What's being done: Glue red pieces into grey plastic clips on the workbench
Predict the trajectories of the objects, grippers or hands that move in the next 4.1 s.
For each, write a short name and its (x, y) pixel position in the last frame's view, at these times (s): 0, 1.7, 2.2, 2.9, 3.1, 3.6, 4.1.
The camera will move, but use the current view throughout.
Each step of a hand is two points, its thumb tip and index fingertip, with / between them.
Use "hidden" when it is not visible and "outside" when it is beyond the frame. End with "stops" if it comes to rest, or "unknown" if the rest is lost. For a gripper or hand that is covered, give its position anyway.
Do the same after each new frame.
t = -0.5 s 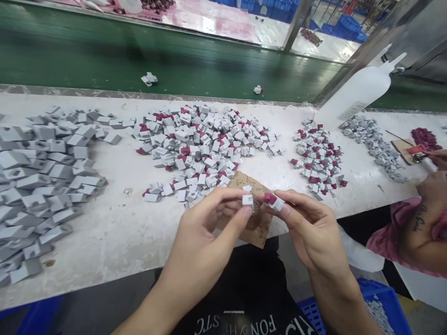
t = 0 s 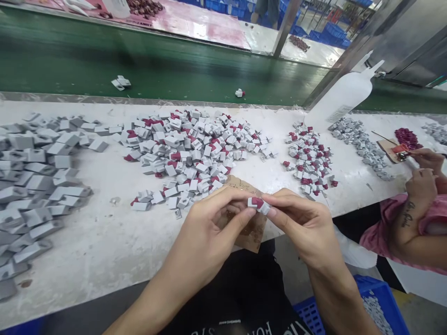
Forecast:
grey plastic clip: hidden hidden hidden (211, 223) (222, 216) (253, 202) (240, 193)
red and grey piece: hidden hidden (274, 211) (255, 214) (255, 214) (269, 205) (252, 194)
left hand: (259, 206)/(264, 205) outside unknown

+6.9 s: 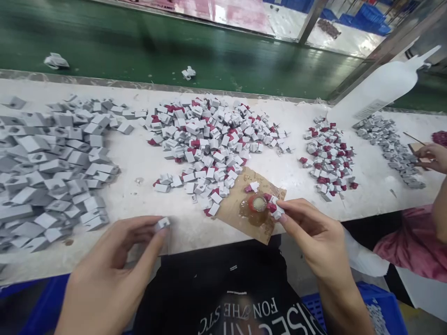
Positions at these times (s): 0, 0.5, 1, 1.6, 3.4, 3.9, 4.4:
grey plastic clip: (168, 221) (226, 203) (267, 190) (272, 166) hidden hidden hidden
red and grey piece: (275, 210) (270, 208) (283, 195) (283, 169) hidden hidden hidden
grey plastic clip: hidden hidden hidden hidden outside (155, 240) (174, 230)
right hand: (279, 213)/(276, 204) (275, 210)/(269, 204) (284, 200)/(284, 189) (283, 176)/(280, 162) unknown

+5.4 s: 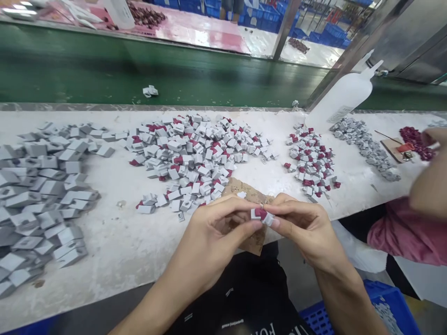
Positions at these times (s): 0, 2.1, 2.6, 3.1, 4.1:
grey plastic clip: hidden (83, 260) (152, 242) (180, 230) (251, 201)
red and grey piece: hidden (282, 203) (269, 213) (255, 217) (261, 203)
left hand: (264, 219)/(268, 215) (81, 268)/(74, 265) (158, 250)/(159, 232) unknown
right hand: (264, 221)/(264, 211) (279, 207)/(285, 201) (270, 214)/(270, 206) (261, 221)/(253, 216) (263, 205)/(260, 195)

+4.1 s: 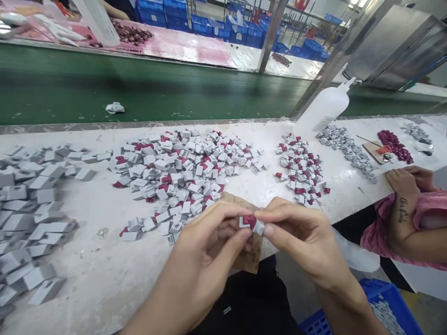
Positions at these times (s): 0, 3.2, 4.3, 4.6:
grey plastic clip: hidden (179, 251) (242, 222) (242, 162)
red and grey piece: hidden (251, 233) (253, 224) (250, 165)
left hand: (251, 222)/(259, 218) (188, 257)/(181, 242) (249, 222)/(255, 221) (239, 158)/(241, 158)
right hand: (257, 225)/(253, 216) (259, 235)/(252, 237) (256, 224)/(251, 220) (263, 178)/(261, 159)

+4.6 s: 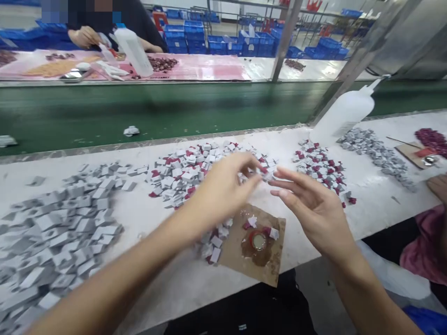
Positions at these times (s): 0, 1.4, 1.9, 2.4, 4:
grey plastic clip: hidden (110, 271) (165, 260) (218, 250) (266, 240)
red and grey piece: hidden (297, 224) (295, 222) (282, 238) (275, 244)
left hand: (256, 169)/(258, 169) (104, 280)/(112, 271) unknown
right hand: (281, 190)/(278, 171) (296, 229)/(300, 226) (298, 225)/(295, 220) (289, 240)/(282, 236) (276, 247)/(270, 240)

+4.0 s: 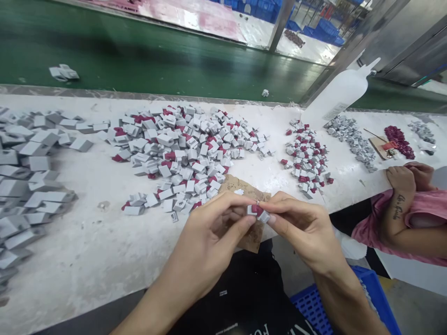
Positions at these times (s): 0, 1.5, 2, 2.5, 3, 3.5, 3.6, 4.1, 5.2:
grey plastic clip: hidden (4, 255) (44, 250) (133, 241) (151, 241) (159, 240) (162, 244) (189, 232) (249, 208)
red and grey piece: hidden hidden (284, 204) (284, 205) (261, 218) (258, 219) (258, 220) (256, 219) (262, 212)
left hand: (256, 214)/(261, 211) (14, 260)/(21, 238) (55, 249)/(62, 237) (136, 243)/(139, 236) (151, 250)/(161, 231) (163, 245)/(158, 236) (167, 246)/(163, 240) (193, 235)/(186, 228) (258, 212)/(255, 206)

